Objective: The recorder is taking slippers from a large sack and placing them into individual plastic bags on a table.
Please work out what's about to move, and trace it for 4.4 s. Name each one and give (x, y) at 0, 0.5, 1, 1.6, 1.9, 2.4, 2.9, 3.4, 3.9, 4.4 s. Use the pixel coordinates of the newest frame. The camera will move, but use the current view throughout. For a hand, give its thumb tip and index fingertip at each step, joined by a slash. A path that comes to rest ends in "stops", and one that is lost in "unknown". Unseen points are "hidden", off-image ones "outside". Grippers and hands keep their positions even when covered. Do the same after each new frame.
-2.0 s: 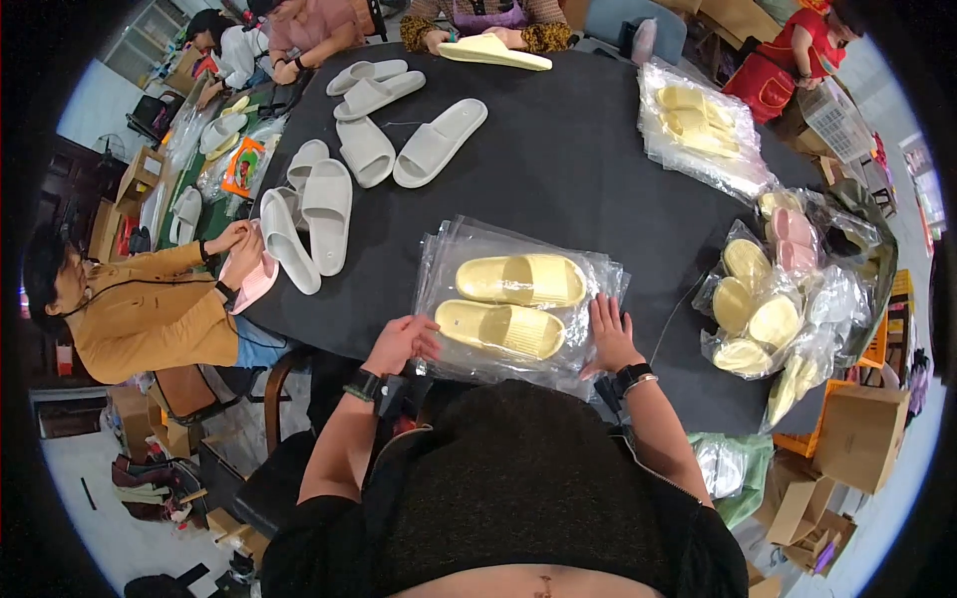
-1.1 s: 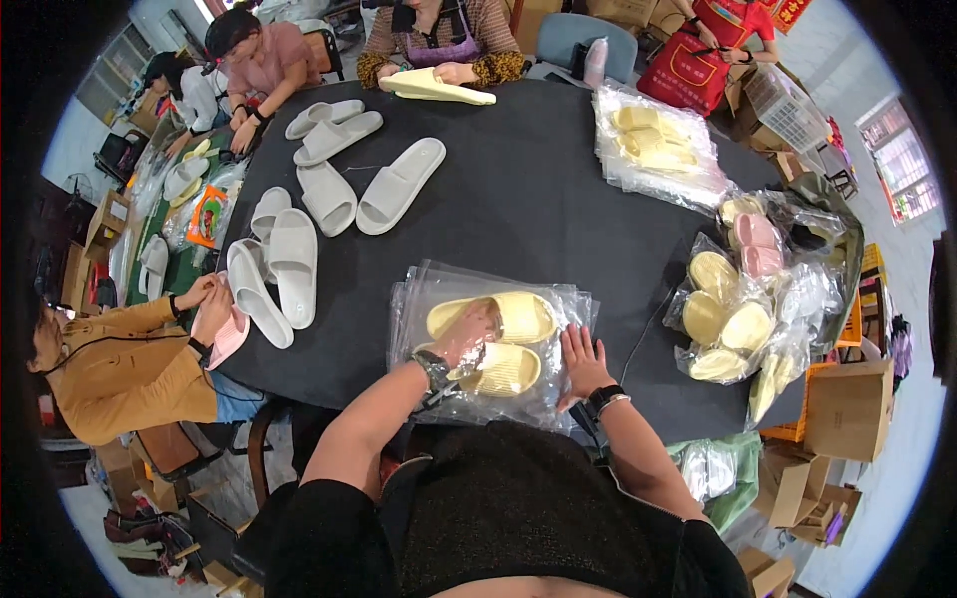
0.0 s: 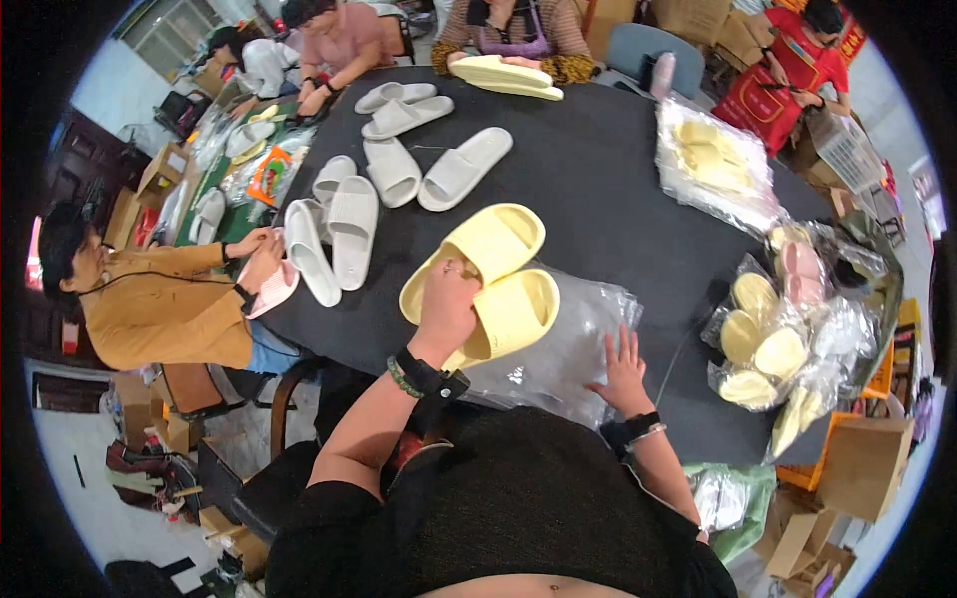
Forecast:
pair of yellow slippers: (481, 287) (526, 338) (474, 316) (452, 295) (348, 193) (375, 207) stops
pair of yellow slippers: (767, 366) (767, 366) (767, 366) (767, 366) (767, 366) (767, 366) (773, 370) (770, 357) (531, 319) (516, 326)
clear plastic bag: (764, 369) (764, 369) (764, 369) (764, 369) (764, 369) (764, 369) (769, 372) (764, 363) (533, 329) (521, 331)
left hand: (470, 294)/(473, 287) (521, 344)/(524, 341) (470, 319)/(475, 316) (455, 301)/(459, 297) (342, 199)/(345, 196) (504, 345)/(508, 301) (502, 379)/(516, 339) (505, 378)/(518, 338) (443, 298)/(443, 289) (462, 305)/(456, 300)
right hand: (587, 391)/(611, 336) (602, 370)/(621, 341) (610, 377)/(630, 345) (580, 421)/(601, 350) unknown

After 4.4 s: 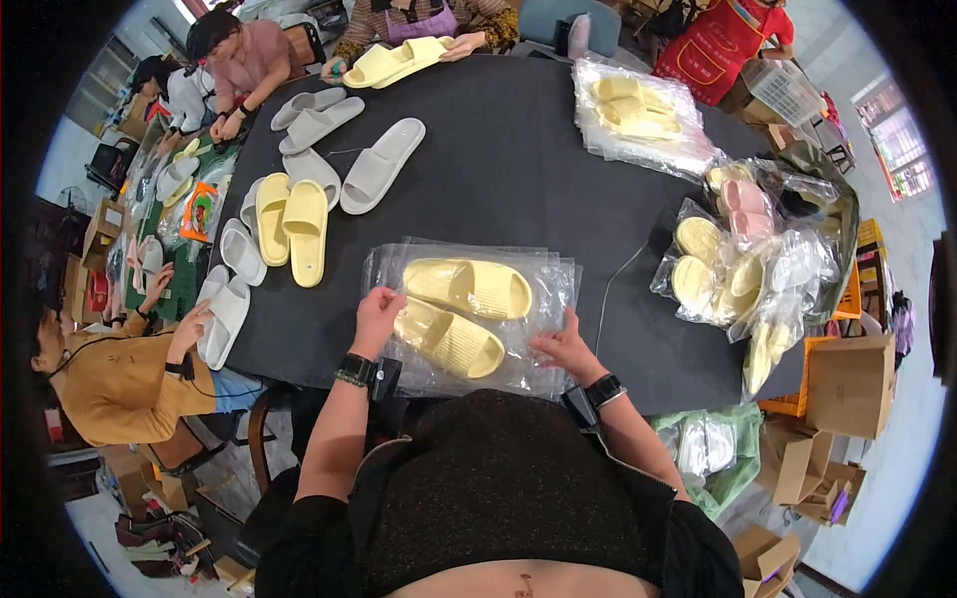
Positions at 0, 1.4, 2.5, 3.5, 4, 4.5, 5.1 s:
pair of yellow slippers: (458, 311) (435, 310) (454, 295) (454, 295) (440, 298) (320, 303) (478, 309)
left hand: (403, 300)/(397, 296) (381, 324)/(372, 322) (498, 408)/(517, 406) (447, 318)/(467, 295) (453, 314)/(465, 299) (319, 311)/(323, 302) (483, 323)/(484, 317)
right hand: (535, 338)/(565, 311) (555, 378)/(559, 352) (553, 272)/(562, 248) (543, 398)/(541, 322) unknown

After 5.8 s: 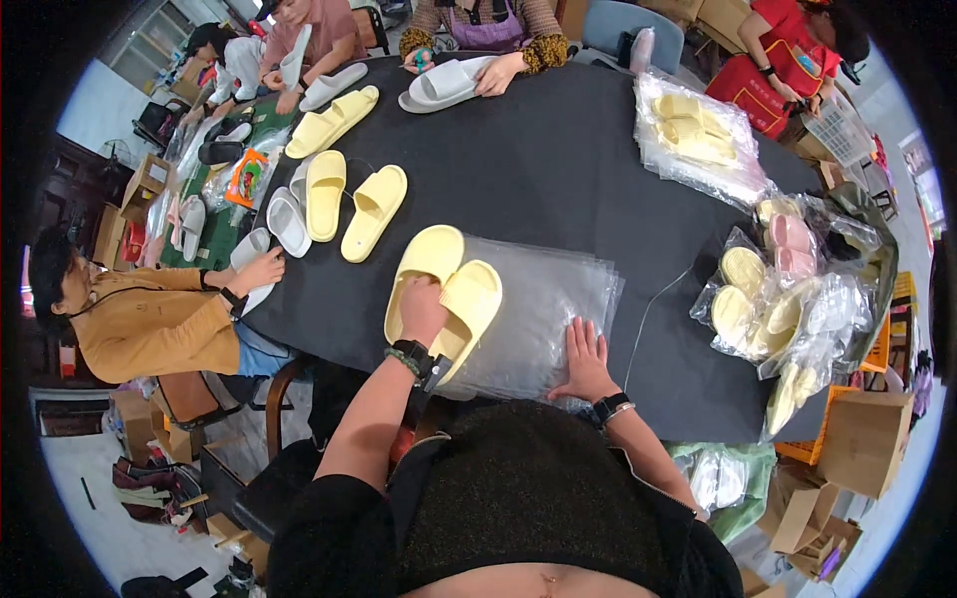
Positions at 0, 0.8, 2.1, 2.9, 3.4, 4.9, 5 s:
pair of yellow slippers: (443, 302) (498, 304) (316, 228) stops
left hand: (436, 301)/(438, 295) (492, 305)/(494, 296) (418, 289)/(400, 291) (428, 299)/(408, 281) (412, 299)/(410, 279) (478, 358)/(475, 314) (476, 358)/(472, 314)

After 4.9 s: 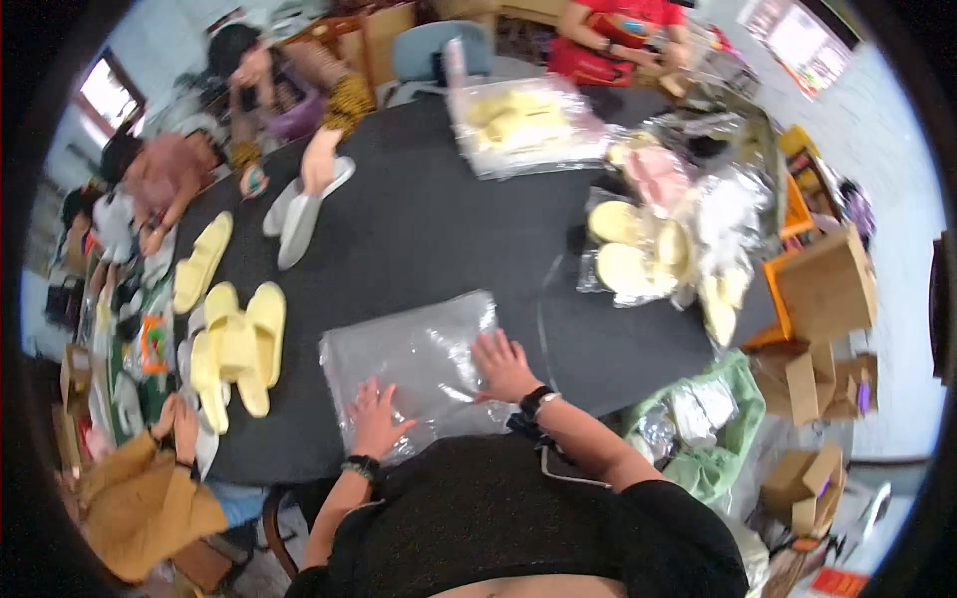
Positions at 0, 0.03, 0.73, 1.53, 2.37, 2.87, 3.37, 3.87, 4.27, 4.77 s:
pair of grey slippers: (727, 209) (727, 209) (735, 210) (416, 402) (385, 321) (376, 305) (406, 327) (393, 332) (419, 379) (430, 378)
clear plastic bag: (727, 212) (727, 212) (734, 215) (445, 393) (378, 303) (362, 297) (388, 325) (376, 332) (411, 379) (417, 380)
left hand: (415, 423)/(393, 386) (414, 424)/(391, 387) (413, 423)/(389, 385) (313, 361)/(365, 344) (346, 353)/(363, 337) (355, 352)/(376, 331) (411, 410)/(419, 393) (446, 440)/(455, 407) (347, 409)/(341, 408) (338, 383)/(332, 371)
right hand: (481, 399)/(479, 343) (478, 401)/(476, 345) (704, 244)/(704, 255) (549, 292)/(540, 307) (481, 316)/(482, 319) (458, 328)/(458, 327) (489, 313)/(475, 314) (460, 310)/(461, 290) (494, 332)/(505, 322) (511, 384)/(518, 382)

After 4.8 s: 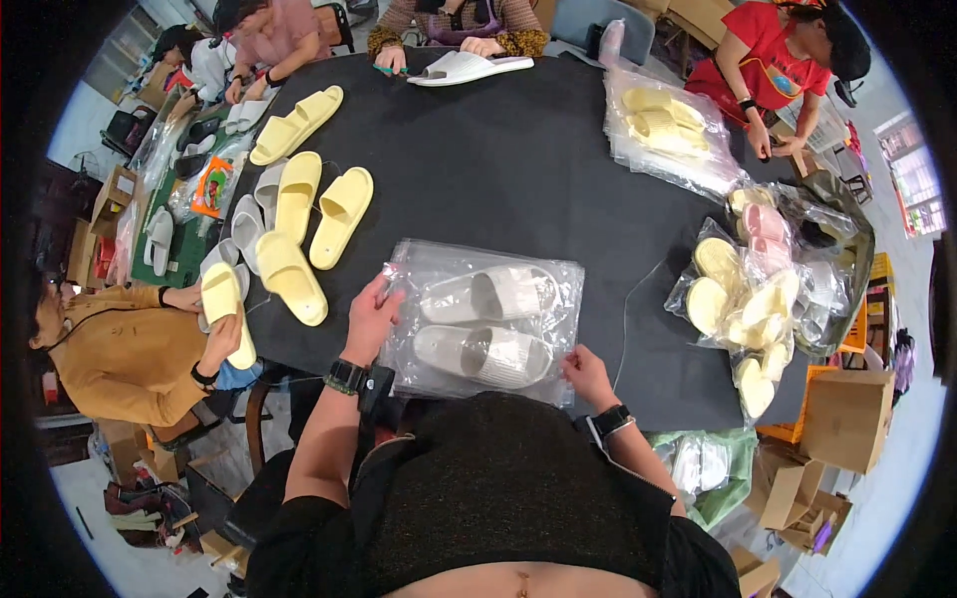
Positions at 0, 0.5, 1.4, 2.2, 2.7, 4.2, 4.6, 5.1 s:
pair of grey slippers: (487, 324) (489, 323) (489, 323) (490, 322) (462, 314) (505, 322) (450, 303) (450, 330)
left hand: (400, 293)/(397, 279) (395, 329)/(395, 331) (408, 372)/(410, 365) (451, 338)/(481, 304) (447, 317)/(448, 310) (496, 335)/(501, 319) (446, 317)/(444, 307) (437, 341)/(438, 339)
right hand: (560, 363)/(566, 362) (551, 382)/(568, 304) (548, 386)/(568, 307) unknown

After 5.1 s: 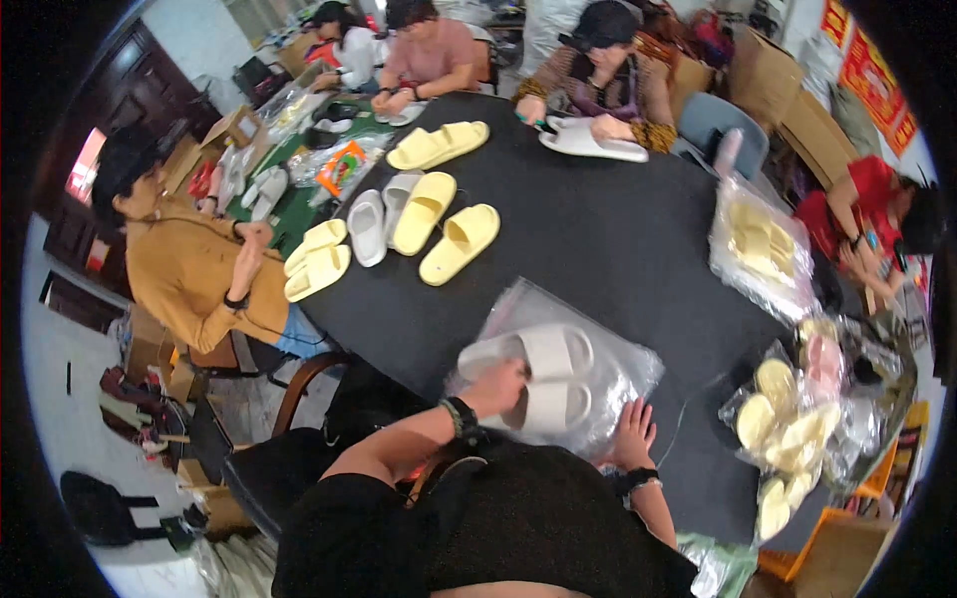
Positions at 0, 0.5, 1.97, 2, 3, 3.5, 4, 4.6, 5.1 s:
pair of grey slippers: (526, 378) (449, 283) (395, 242) stops
bagged pair of yellow slippers: (800, 438) (800, 438) (788, 434) (782, 430) (542, 372) (549, 373) (559, 391) stops
left hand: (513, 383)/(513, 382) (443, 296)/(445, 290) (516, 413)/(532, 376) (518, 410)/(533, 376) (465, 301)/(456, 289) (473, 320)/(468, 323) (482, 325)/(486, 327) (484, 353)/(485, 358) (483, 376)/(480, 373)
right hand: (594, 469)/(634, 403) (594, 467)/(634, 401) (816, 435)/(815, 433) (819, 434)/(818, 433) (598, 427)/(594, 430) (599, 414)/(597, 417) (601, 431)/(618, 414) stops

